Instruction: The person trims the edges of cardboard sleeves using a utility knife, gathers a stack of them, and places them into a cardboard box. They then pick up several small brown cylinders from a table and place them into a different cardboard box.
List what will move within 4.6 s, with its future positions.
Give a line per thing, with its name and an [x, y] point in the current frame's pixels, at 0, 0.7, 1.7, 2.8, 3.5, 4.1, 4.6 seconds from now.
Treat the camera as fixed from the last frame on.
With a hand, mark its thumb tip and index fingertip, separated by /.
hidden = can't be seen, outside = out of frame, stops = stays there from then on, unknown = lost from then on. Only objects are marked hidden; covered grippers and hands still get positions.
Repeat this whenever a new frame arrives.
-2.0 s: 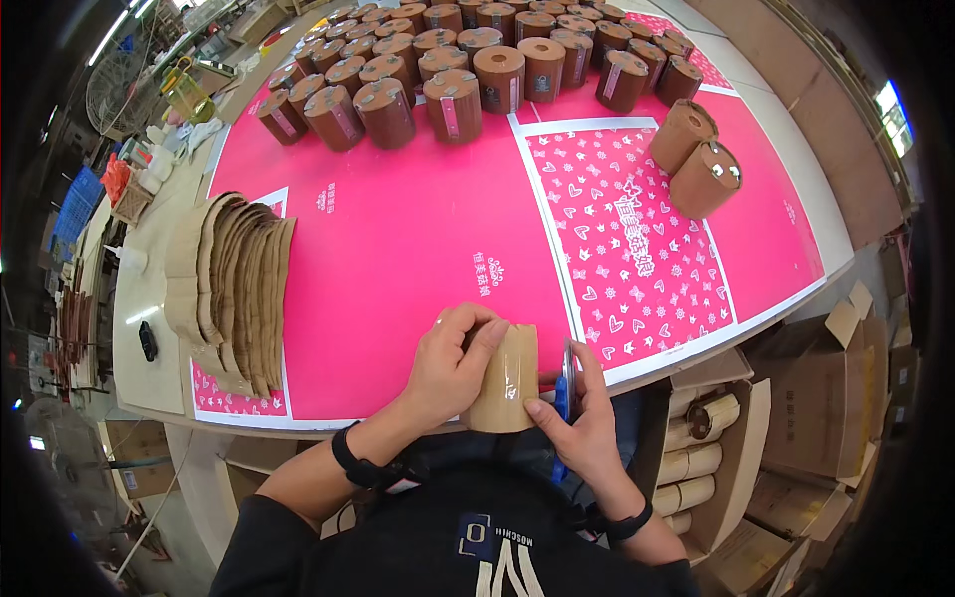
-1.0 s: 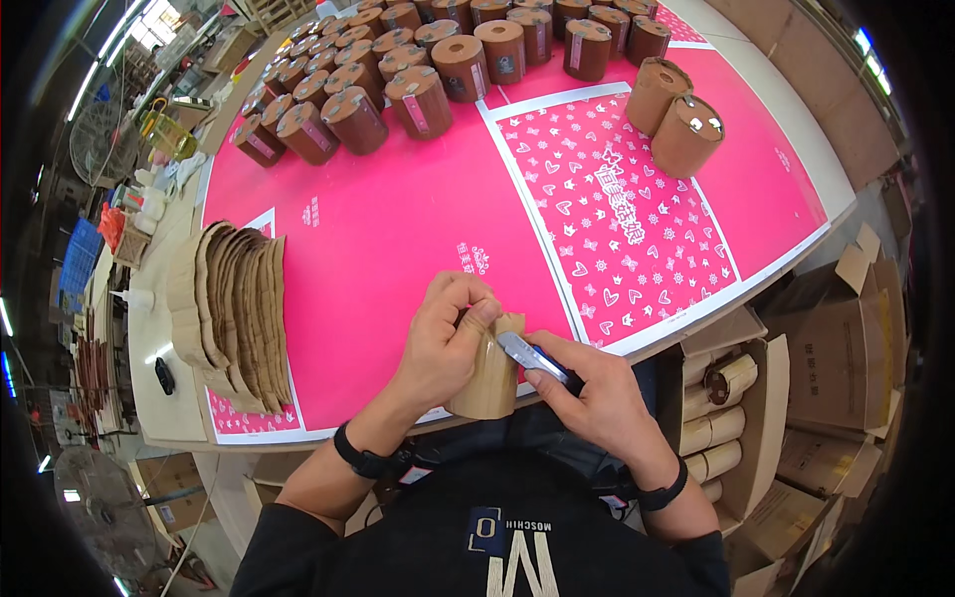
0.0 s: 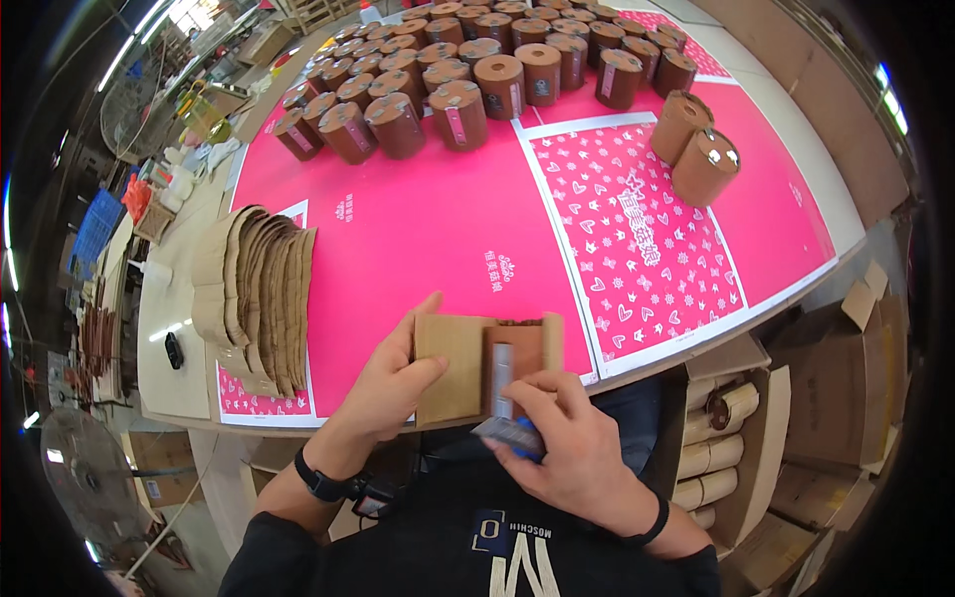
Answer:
blue utility knife: [510, 434] [655, 345] [652, 397] [716, 255] [570, 371] [550, 387] [560, 356]
brown cylinder: [513, 363] [611, 336] [602, 368] [501, 130] stops
brown cylinder: [704, 167] [704, 167] [704, 167] [651, 224] [490, 367] [484, 359] [503, 373]
cardboard sleeve: [452, 367] [197, 115] hidden hidden hidden hidden hidden
cardboard sleeve: [701, 172] [701, 172] [701, 172] [646, 234] [490, 369] [482, 359] [502, 374]
left hand: [448, 358]/[435, 300] [180, 346]/[150, 300] [555, 423]/[601, 382] [563, 287]/[540, 174] [488, 333]/[486, 316] [434, 346]/[391, 297] [509, 403]/[492, 309]
right hand: [495, 444]/[509, 393] [617, 360]/[640, 318] [635, 404]/[625, 335] [670, 233]/[686, 193] [560, 379]/[570, 347] [526, 402]/[548, 360] [543, 372]/[561, 326]

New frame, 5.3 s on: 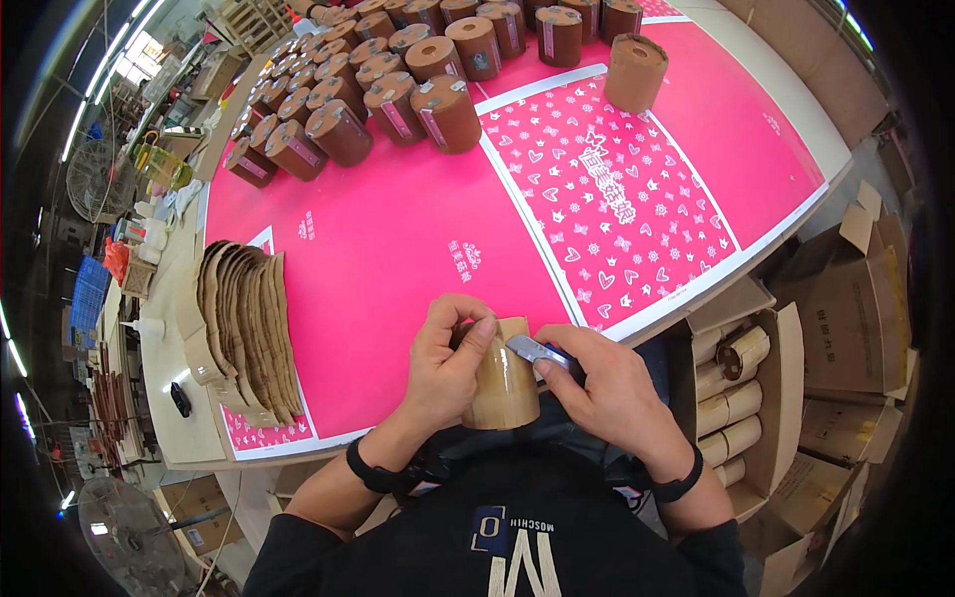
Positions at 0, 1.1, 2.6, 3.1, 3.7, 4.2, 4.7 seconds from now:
blue utility knife: [548, 357] [536, 401] [571, 337] [687, 122] [677, 107] [595, 331] [533, 329]
brown cylinder: [500, 373] [506, 361] [509, 324] [406, 152] [404, 123] stops
brown cylinder: [634, 73] [634, 73] [634, 73] [634, 73] [634, 107] [479, 349] [480, 346]
cardboard sleeve: [500, 378] [430, 397] hidden hidden hidden hidden hidden
cardboard sleeve: [633, 78] [633, 78] [633, 78] [633, 78] [632, 112] [486, 351] [485, 348]
left hand: [488, 323]/[489, 319] [428, 389]/[394, 298] [437, 371]/[437, 300] [439, 171]/[385, 156] [447, 188]/[373, 135] [505, 354]/[471, 285] [469, 304]/[467, 292]
right hand: [544, 362]/[545, 337] [521, 423]/[542, 346] [525, 341]/[556, 301] [642, 112]/[674, 75] [629, 113]/[654, 76] [546, 332]/[553, 288] [534, 336]/[535, 312]

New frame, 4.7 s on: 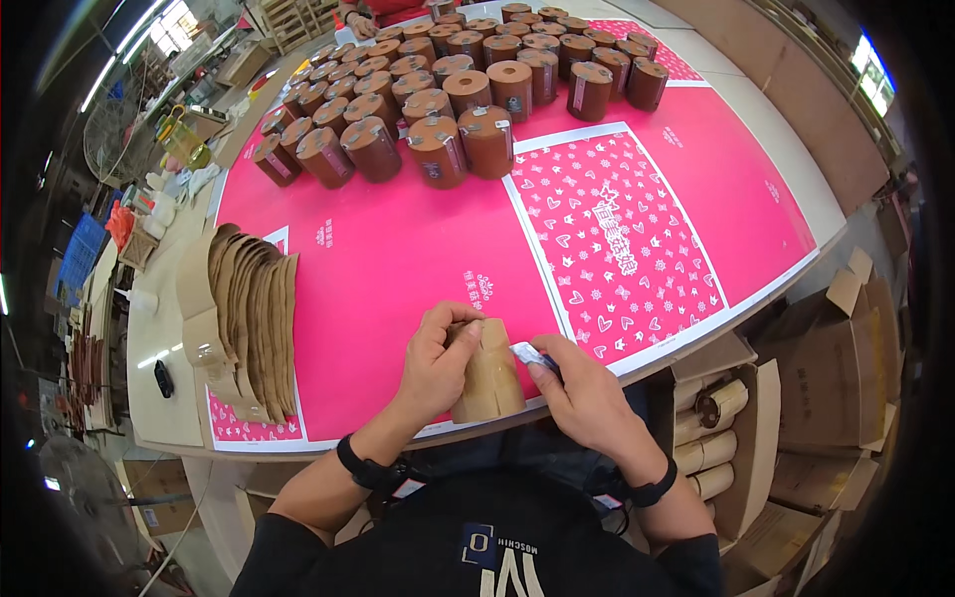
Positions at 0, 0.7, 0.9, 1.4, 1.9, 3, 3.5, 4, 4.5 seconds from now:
blue utility knife: [537, 360] [523, 359] [527, 379] [638, 260] [644, 275] stops
brown cylinder: [486, 370] [488, 376] [485, 372] [518, 365] [534, 358] hidden [545, 168] stops
cardboard sleeve: [486, 373] [488, 379] [485, 373] [463, 369] [461, 398] [345, 408] [331, 394] [242, 294] hidden
stack of cardboard sleeves: [240, 321] [240, 321] [240, 321] [240, 321] [240, 321] [240, 321] [240, 321] [240, 321] [257, 342]
left hand: [478, 331]/[476, 319] [473, 324]/[476, 325] [470, 316]/[475, 321] [463, 361]/[423, 311] [449, 409]/[462, 367] [331, 451]/[325, 419] [360, 480]/[358, 441] [195, 325]/[202, 306] [241, 324]/[261, 331]
right hand: [537, 366]/[538, 345] [518, 366]/[528, 353] [522, 388]/[529, 372] [624, 281]/[641, 245] [525, 396]/[548, 312] [503, 203]/[515, 171] [329, 368]/[329, 329] [232, 265]/[268, 209] [260, 293]/[292, 247]

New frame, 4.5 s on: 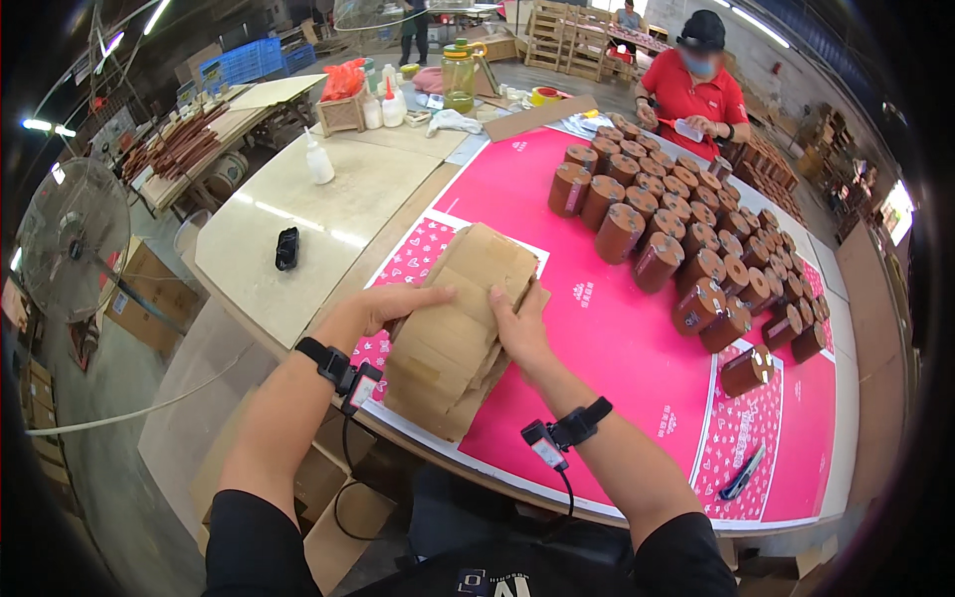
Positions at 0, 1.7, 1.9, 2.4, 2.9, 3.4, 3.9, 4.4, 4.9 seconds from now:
stack of cardboard sleeves: [463, 328] [516, 385] [526, 392] [550, 402] [557, 415] [555, 447] [564, 408] [584, 411] [592, 400]
small bundle of cardboard sleeves: hidden hidden hidden hidden hidden hidden hidden [647, 258] [554, 559]
left hand: [455, 299]/[444, 309] [528, 379]/[524, 314] [531, 392]/[531, 319] [542, 418]/[541, 330] [544, 461]/[585, 408] [551, 498]/[586, 457] [556, 455]/[598, 413] [561, 440]/[590, 395] [570, 436]/[601, 375]
right hand: [490, 288]/[531, 270] [577, 372]/[581, 368] [590, 382]/[591, 379] [609, 396]/[637, 352] [611, 428]/[615, 387] [602, 469]/[597, 418] [590, 398]/[570, 353] [695, 314]/[681, 266] [634, 558]/[602, 551]

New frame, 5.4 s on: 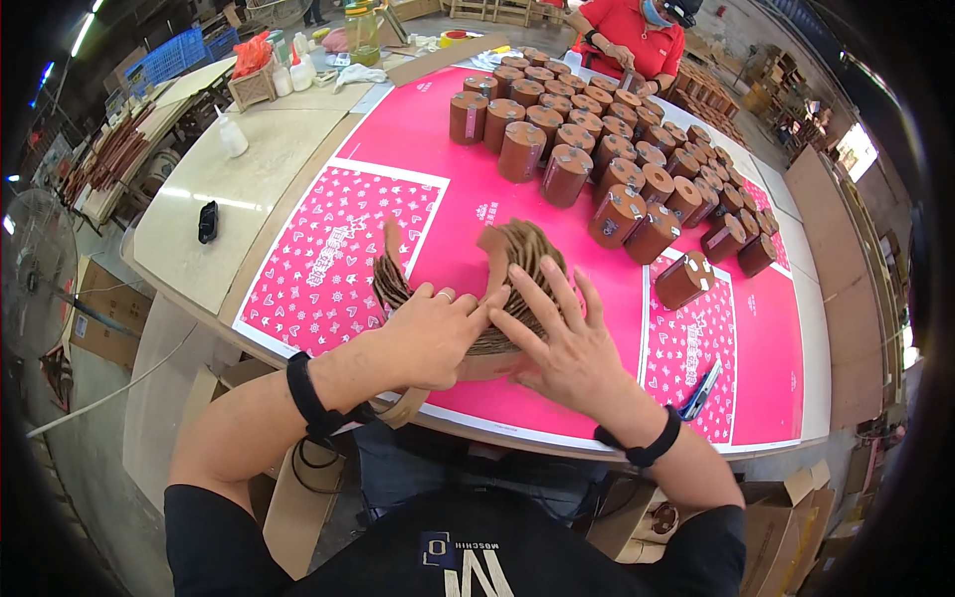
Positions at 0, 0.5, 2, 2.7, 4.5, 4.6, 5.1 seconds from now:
stack of cardboard sleeves: [477, 313] [486, 339] [482, 287] [478, 318] [483, 313] [487, 320] [484, 324]
left hand: [455, 363]/[486, 294] [439, 391]/[457, 300] [464, 313]/[453, 240] [465, 354]/[464, 250] [450, 342]/[457, 270] [446, 346]/[455, 274] [481, 364]/[511, 275]
right hand: [516, 369]/[500, 299] [518, 390]/[504, 309] [487, 307]/[506, 250] [507, 329]/[504, 306] [501, 323]/[511, 278] [515, 363]/[523, 289] [518, 370]/[523, 297]

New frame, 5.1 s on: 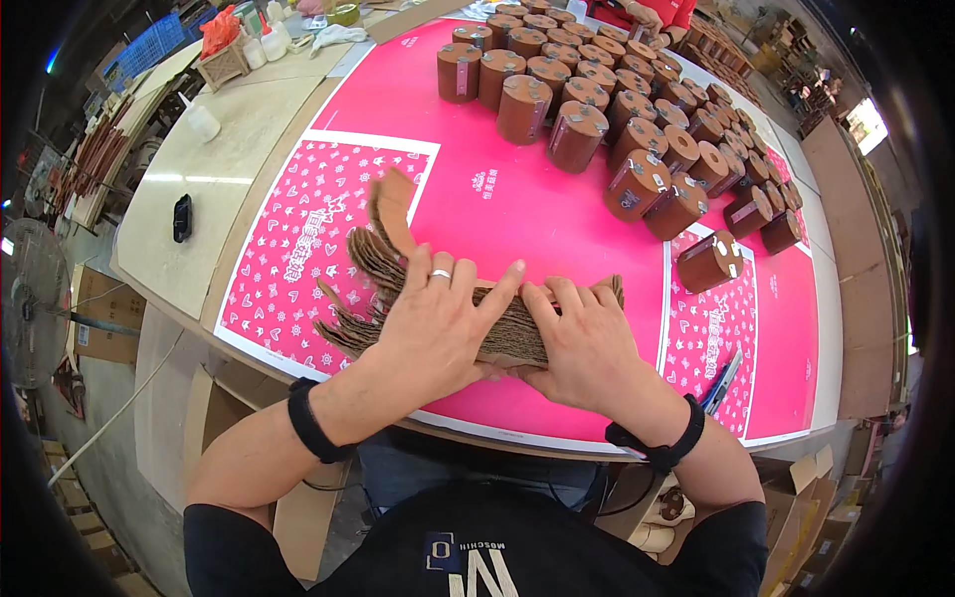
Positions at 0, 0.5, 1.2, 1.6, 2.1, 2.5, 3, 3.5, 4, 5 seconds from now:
stack of cardboard sleeves: [485, 321] [463, 322] [450, 317] [450, 324] [460, 312] [456, 300] [454, 304] [449, 299] [460, 291] [460, 302]
left hand: [482, 365]/[515, 266] [490, 395]/[522, 290] [486, 403]/[526, 325] [495, 414]/[546, 315] [523, 411]/[554, 315] [522, 421]/[559, 315] [511, 421]/[536, 311] [510, 411]/[543, 316] [494, 406]/[534, 303] [525, 340]/[527, 283]
right hand: [525, 371]/[530, 288] [563, 381]/[574, 271] [568, 304]/[558, 250] [595, 295]/[564, 289] [596, 315]/[559, 302] [595, 323]/[547, 299] [563, 363]/[547, 316] [524, 410]/[578, 315] [518, 403]/[583, 311] [514, 399]/[567, 327]

